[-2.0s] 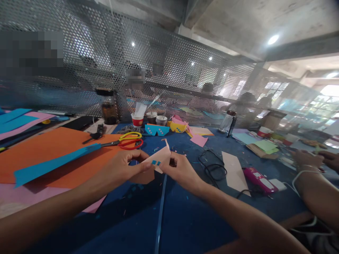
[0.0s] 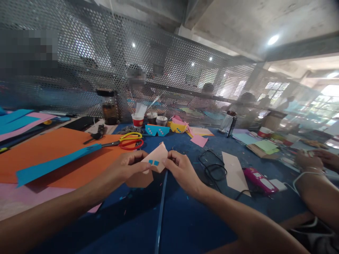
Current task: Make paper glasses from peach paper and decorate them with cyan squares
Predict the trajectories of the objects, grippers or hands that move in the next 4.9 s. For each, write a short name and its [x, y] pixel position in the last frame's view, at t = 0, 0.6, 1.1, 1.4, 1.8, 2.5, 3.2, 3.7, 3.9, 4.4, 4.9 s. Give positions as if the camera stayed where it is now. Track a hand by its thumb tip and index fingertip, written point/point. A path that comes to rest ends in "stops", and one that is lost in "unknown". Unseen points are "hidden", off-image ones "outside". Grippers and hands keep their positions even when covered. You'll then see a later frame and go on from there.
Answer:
peach paper glasses: [155, 159] [157, 158] [158, 160] [150, 151] [147, 149] [147, 147] [148, 154] [148, 155] [148, 154] [149, 155] [154, 159]
blue hot glue gun: hidden hidden hidden [169, 160] [173, 164] [191, 142] [173, 170] [171, 173] [171, 173] [171, 174] [185, 153]
left hand: [153, 164]/[151, 166] [152, 160]/[148, 162] [153, 162]/[150, 165] [146, 151]/[144, 155] [143, 148]/[142, 151] [144, 147]/[141, 153] [145, 153]/[144, 158] [145, 155]/[144, 158] [146, 155]/[143, 159] [147, 156]/[146, 159] [151, 159]/[148, 163]
right hand: [162, 160]/[163, 165] [160, 161]/[161, 160] [160, 164]/[160, 161] [174, 157]/[173, 154] [179, 169]/[176, 159] [180, 148]/[179, 148] [168, 177]/[173, 178] [167, 179]/[172, 180] [166, 179]/[173, 179] [167, 181]/[173, 180] [172, 161]/[175, 160]

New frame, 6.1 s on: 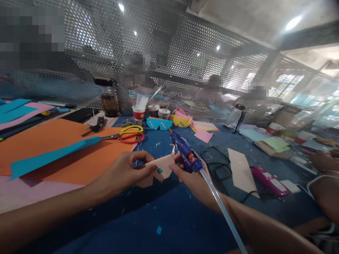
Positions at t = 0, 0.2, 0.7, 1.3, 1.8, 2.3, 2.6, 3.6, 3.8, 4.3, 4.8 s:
peach paper glasses: [159, 167] [160, 166] [160, 167] [160, 163] [159, 166] [160, 166] [160, 167] [159, 162] [158, 161] [146, 144] [147, 145]
blue hot glue gun: [186, 152] [188, 150] [186, 152] [190, 149] [185, 154] [180, 158] [179, 158] [190, 148] [189, 148] [176, 161] [171, 166]
left hand: [159, 165]/[153, 171] [158, 165]/[154, 171] [160, 169]/[153, 174] [160, 169]/[153, 169] [166, 176]/[157, 173] [164, 179]/[156, 178] [163, 179]/[155, 178] [157, 167]/[153, 167] [155, 160]/[151, 162] [141, 141]/[140, 146] [142, 144]/[140, 147]
right hand: [168, 165]/[174, 161] [169, 163]/[175, 158] [168, 167]/[175, 161] [169, 162]/[176, 157] [167, 165]/[173, 160] [163, 173]/[171, 164] [162, 174]/[170, 165] [170, 160]/[176, 156] [172, 158]/[177, 155] [165, 173]/[173, 172] [165, 175]/[178, 178]

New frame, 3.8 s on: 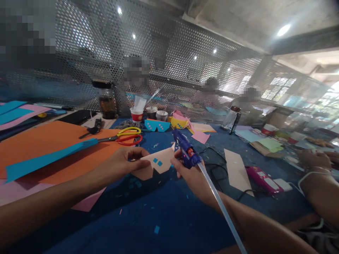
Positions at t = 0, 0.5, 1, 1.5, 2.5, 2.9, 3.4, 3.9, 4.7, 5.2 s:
peach paper glasses: [156, 162] [144, 146] stops
blue hot glue gun: [186, 149] [173, 162] [169, 166] stops
left hand: [153, 161]/[149, 163] [139, 143]/[138, 147] [140, 145]/[138, 148] stops
right hand: [169, 158]/[174, 156] [163, 173]/[170, 173] [163, 175]/[175, 179] [162, 176]/[177, 180] stops

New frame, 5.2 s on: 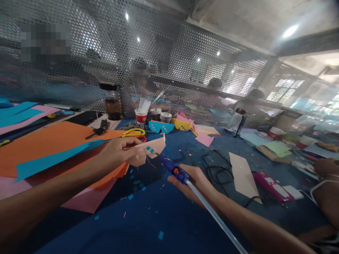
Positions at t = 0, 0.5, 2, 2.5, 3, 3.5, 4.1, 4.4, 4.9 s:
blue hot glue gun: [175, 169] [178, 168] [179, 168] [186, 168] [187, 170] [171, 179] [166, 183] stops
right hand: [167, 181]/[183, 183] [168, 178]/[184, 181] [167, 180]/[179, 181] [170, 178]/[174, 174] [170, 182]/[173, 178] [166, 195]/[170, 192] [165, 196]/[176, 197] stops

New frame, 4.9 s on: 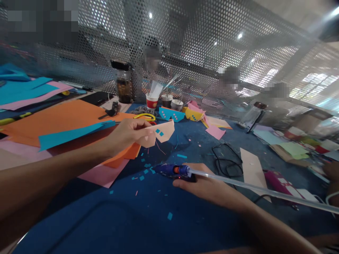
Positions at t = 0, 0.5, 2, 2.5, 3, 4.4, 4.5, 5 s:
peach paper glasses: [158, 132] [157, 132] hidden hidden [159, 135] [158, 136] [158, 136] [168, 146]
blue hot glue gun: [173, 171] [182, 166] [186, 160] [185, 160] [185, 160] [188, 161] [193, 157] [212, 140]
small cyan paper square: [153, 171] [152, 162] [166, 140] [166, 140] [166, 140] [165, 141] [165, 141] [175, 153]
right hand: [174, 182]/[187, 184] [176, 178]/[178, 178] [188, 168]/[185, 161] [187, 168]/[185, 162] [189, 166]/[185, 162] [190, 167]/[186, 161] [189, 163]/[189, 159] [190, 146]/[192, 147]

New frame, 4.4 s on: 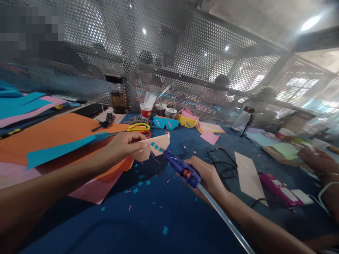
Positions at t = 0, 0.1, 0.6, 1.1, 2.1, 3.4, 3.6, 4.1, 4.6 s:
peach paper glasses: [153, 145] [152, 145] [162, 155] [166, 158] [161, 150] [159, 145] [159, 146] [161, 148] [161, 149]
blue hot glue gun: [183, 169] [187, 165] [204, 147] [205, 146] [197, 136] [169, 163] [169, 163] [168, 164] [165, 165]
small cyan paper square: [160, 150] [160, 150] [170, 162] [176, 164] [170, 155] [170, 148] [171, 147] [171, 152] [171, 154]
right hand: [184, 175]/[181, 169] [183, 172]/[183, 167] [184, 154]/[186, 155] [184, 154]/[190, 153] [178, 145]/[183, 144] [163, 170]/[173, 174] [163, 171]/[173, 174] [162, 173]/[170, 174] [162, 172]/[168, 173]

